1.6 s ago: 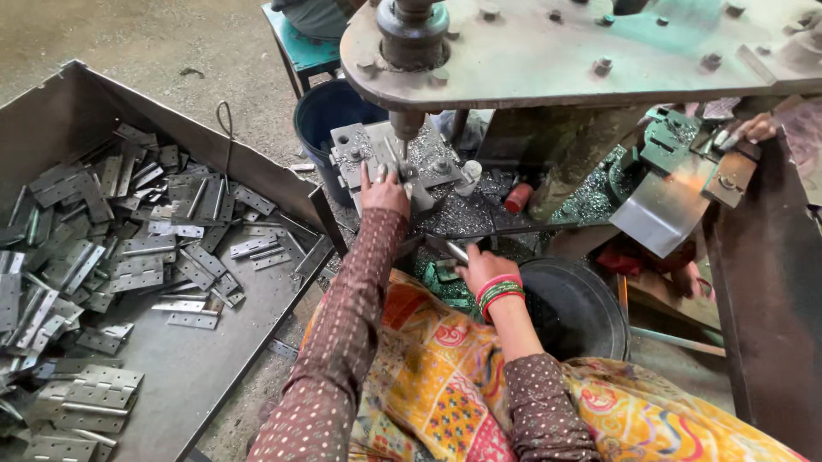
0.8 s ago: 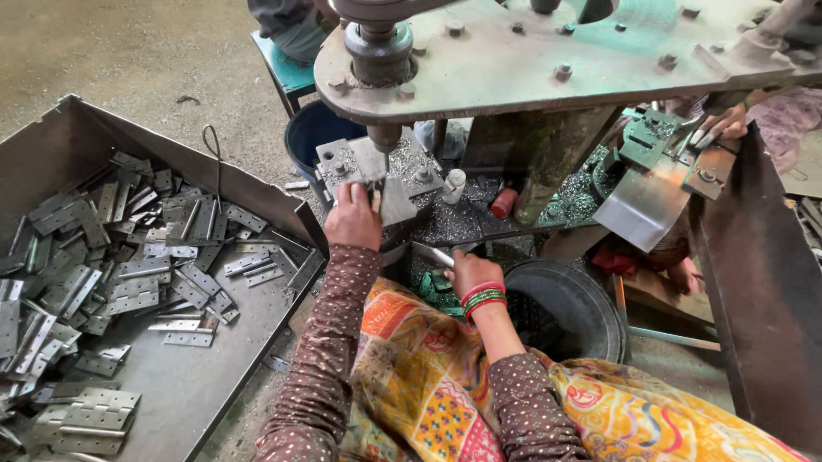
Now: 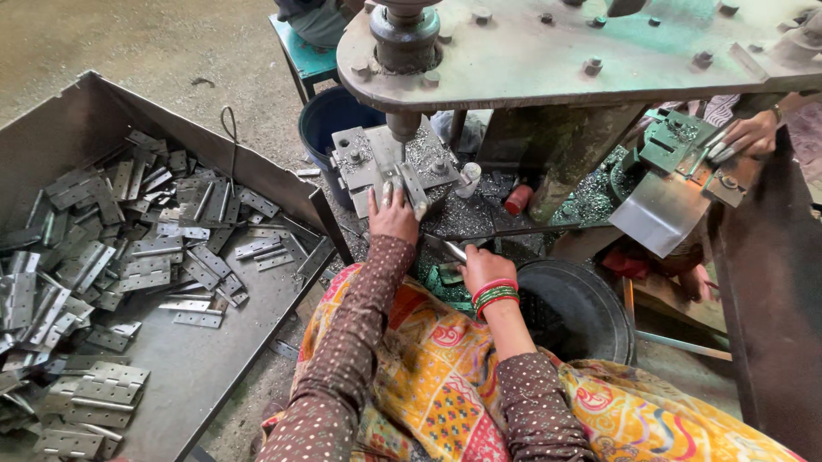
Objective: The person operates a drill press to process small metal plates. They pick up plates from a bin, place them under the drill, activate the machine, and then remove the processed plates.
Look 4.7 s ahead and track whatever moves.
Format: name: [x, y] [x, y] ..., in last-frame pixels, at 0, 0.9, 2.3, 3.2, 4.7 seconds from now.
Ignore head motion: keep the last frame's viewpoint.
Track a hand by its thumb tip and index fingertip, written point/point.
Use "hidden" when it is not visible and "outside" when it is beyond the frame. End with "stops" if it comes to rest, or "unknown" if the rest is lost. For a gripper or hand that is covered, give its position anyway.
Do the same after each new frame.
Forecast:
folded steel hinge 1: [406, 186] [390, 170] [380, 142] [389, 145] [389, 145]
folded steel hinge 2: [211, 261] [211, 261] [211, 261] [212, 241] [253, 276]
left hand: [409, 213]/[405, 211] [404, 197]/[404, 198] [410, 178]/[401, 185] [240, 259]/[234, 246] [257, 284]/[244, 271]
right hand: [459, 267]/[471, 256] [467, 272]/[482, 265] [478, 271]/[492, 278] [478, 256]/[494, 252] [465, 265]/[479, 255]

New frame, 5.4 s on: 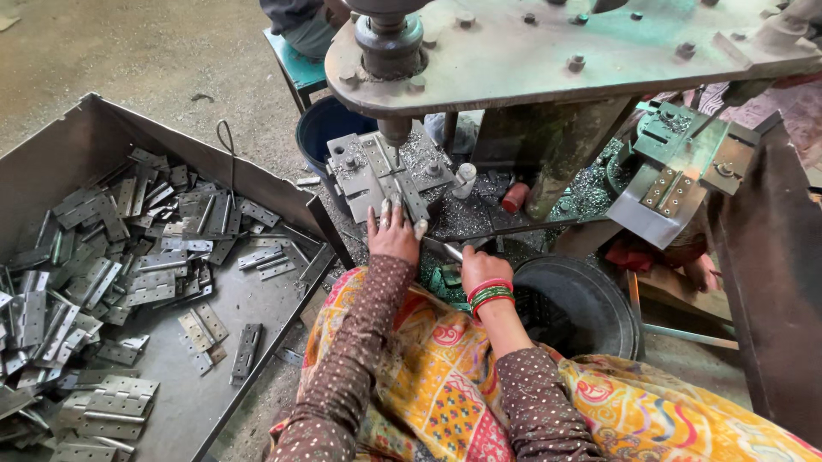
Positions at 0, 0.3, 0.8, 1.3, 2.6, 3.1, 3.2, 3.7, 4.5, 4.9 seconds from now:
metal drill press lever: [442, 248] [442, 245] [444, 258] [446, 262] [449, 246] [446, 248] [446, 248] [445, 250] [447, 256] [448, 269]
folded steel hinge 1: [383, 154] [376, 142] [374, 141] [371, 135] hidden hidden hidden hidden hidden hidden
folded steel hinge 2: [403, 199] [394, 181] [390, 179] [386, 171] [389, 162] [421, 215] [407, 203] [393, 185] stops
left hand: [414, 227]/[406, 212] [398, 205]/[395, 201] [397, 201]/[393, 194] [396, 199]/[395, 194] [406, 199]/[400, 195] [426, 218]/[408, 213] [408, 208]/[395, 202] [386, 208]/[385, 184] [403, 203]/[396, 203] [404, 208]/[399, 202]
right hand: [462, 265]/[472, 259] [459, 271]/[471, 257] [464, 271]/[473, 270] [468, 266]/[482, 274] [464, 272]/[478, 260] [465, 265]/[477, 256] [466, 264]/[475, 257] [463, 267]/[474, 257] [463, 285]/[473, 271] [468, 285]/[477, 280]

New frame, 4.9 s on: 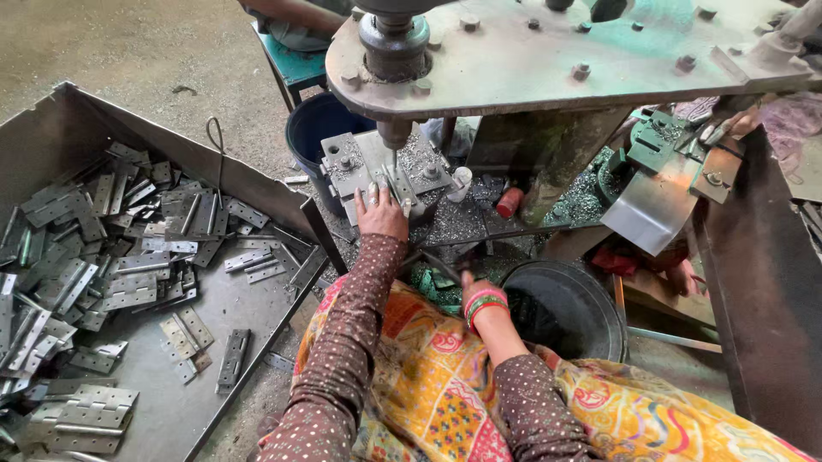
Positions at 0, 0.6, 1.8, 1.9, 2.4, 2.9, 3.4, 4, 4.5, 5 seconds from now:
metal drill press lever: [441, 266] [441, 258] [440, 254] [443, 255] [454, 238] [450, 237] [446, 238] [442, 241] [444, 246] [444, 262]
folded steel hinge 2: [392, 184] [390, 168] [381, 159] [382, 153] [383, 144] [383, 144] [383, 144] [383, 144] [383, 144] [374, 133]
folded steel hinge 3: [232, 357] [232, 357] [232, 357] [232, 357] [232, 357] [249, 326] [263, 300] [396, 182] [413, 195] [395, 175]
left hand: [398, 205]/[392, 198] [393, 195]/[391, 192] [392, 200]/[391, 199] [393, 195]/[392, 198] [317, 258]/[306, 245] [248, 326]/[240, 313] [263, 307]/[253, 287] [367, 212]/[377, 186] [423, 225]/[400, 210] [401, 205]/[395, 204]
right hand: [460, 282]/[469, 277] [459, 269]/[475, 272] [460, 285]/[469, 269] [463, 289]/[471, 272] [471, 270]/[491, 252] [467, 266]/[486, 248] [464, 266]/[478, 247] [458, 270]/[472, 252] [456, 269]/[470, 253] [459, 282]/[472, 272]

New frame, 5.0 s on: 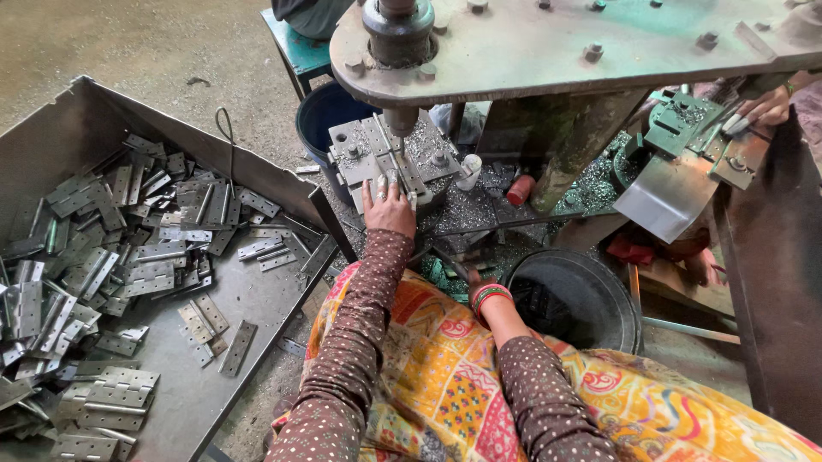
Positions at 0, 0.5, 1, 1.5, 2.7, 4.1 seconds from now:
metal drill press lever: [452, 262] [449, 252] [450, 244] [451, 248] [446, 245] [448, 265]
folded steel hinge 2: [381, 135] [376, 132] [372, 121] hidden hidden hidden
folded steel hinge 3: [399, 175] [391, 168] [386, 155] [384, 151] [398, 198] [400, 181]
left hand: [408, 205]/[403, 204] [401, 194]/[400, 195] [397, 190]/[397, 192] [397, 187]/[396, 189] [384, 197]/[379, 184] [404, 204]/[403, 198]
right hand: [467, 282]/[480, 272] [464, 269]/[484, 267] [469, 275]/[479, 259] [469, 281]/[481, 265] [465, 260]/[476, 252] [471, 280]/[483, 277]

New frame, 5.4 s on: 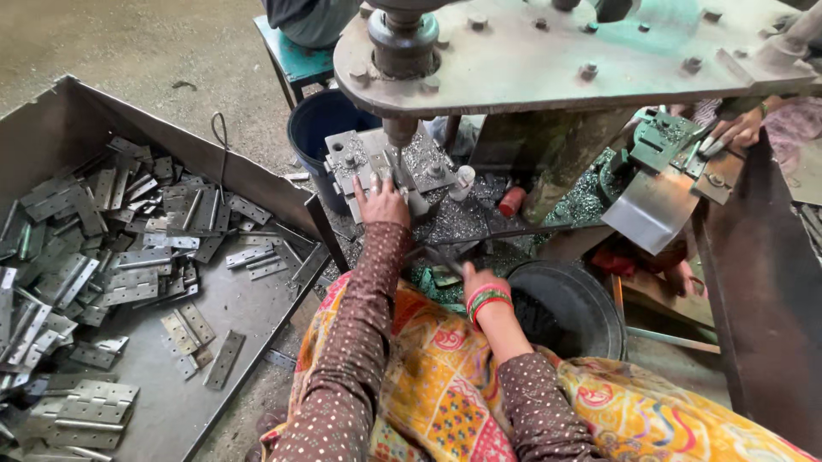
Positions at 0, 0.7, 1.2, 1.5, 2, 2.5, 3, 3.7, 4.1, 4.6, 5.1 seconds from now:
metal drill press lever: [443, 259] [445, 251] [440, 248] [442, 246] [453, 245] [450, 243] [447, 248] [444, 252] stops
folded steel hinge 3: [392, 171] [379, 146] [381, 145] [381, 145] [381, 145] [381, 145] [381, 145] [381, 145] [380, 145] [381, 141] [381, 138]
folded steel hinge 4: [225, 359] [225, 359] [225, 359] [223, 324] [235, 324] [224, 319] [328, 170] [378, 195] [403, 182] [400, 177] [399, 174]
left hand: [397, 204]/[397, 204] [395, 189]/[395, 190] [327, 246]/[321, 238] [241, 322]/[224, 312] [231, 326]/[227, 324] [217, 322]/[211, 320] [345, 179]/[342, 164] [393, 216]/[370, 194] [410, 200]/[400, 196] [402, 196]/[396, 183] [403, 196]/[398, 195]
right hand: [467, 285]/[473, 274] [464, 274]/[472, 265] [464, 272]/[470, 268] [469, 269]/[478, 271] [466, 278]/[485, 255] [465, 279]/[481, 254] [463, 284]/[477, 260] [459, 285]/[473, 264] [471, 276]/[472, 262] [469, 282]/[475, 266] [465, 280]/[477, 267]

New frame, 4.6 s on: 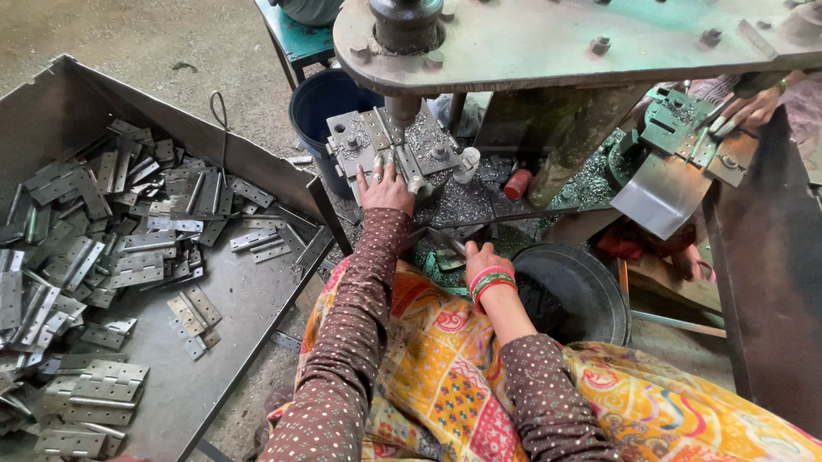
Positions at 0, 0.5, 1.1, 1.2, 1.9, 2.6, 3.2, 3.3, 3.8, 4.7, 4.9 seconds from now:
folded steel hinge 3: [381, 128] [382, 125] [378, 117] [376, 110] [376, 116] hidden hidden hidden hidden hidden hidden
folded steel hinge 4: [401, 164] [399, 161] [393, 152] [393, 147] [393, 154] [387, 139] [387, 131] [388, 138] [380, 119] [409, 182] [389, 155]
left hand: [403, 184]/[397, 172] [404, 185]/[400, 184] [403, 188]/[400, 185] [402, 181]/[399, 182] [401, 182]/[397, 183] [400, 177]/[398, 181] [402, 177]/[398, 180] [400, 177]/[398, 177] [397, 165]/[393, 169] [402, 188]/[393, 180] [385, 159]/[379, 154]
right hand: [470, 271]/[476, 255] [466, 268]/[479, 256] [467, 255]/[486, 259] [470, 249]/[486, 258] [465, 281]/[477, 269] [464, 254]/[476, 266] [466, 281]/[478, 266] [469, 283]/[476, 261] [469, 264]/[486, 267] [457, 245]/[474, 235] [456, 246]/[473, 238]

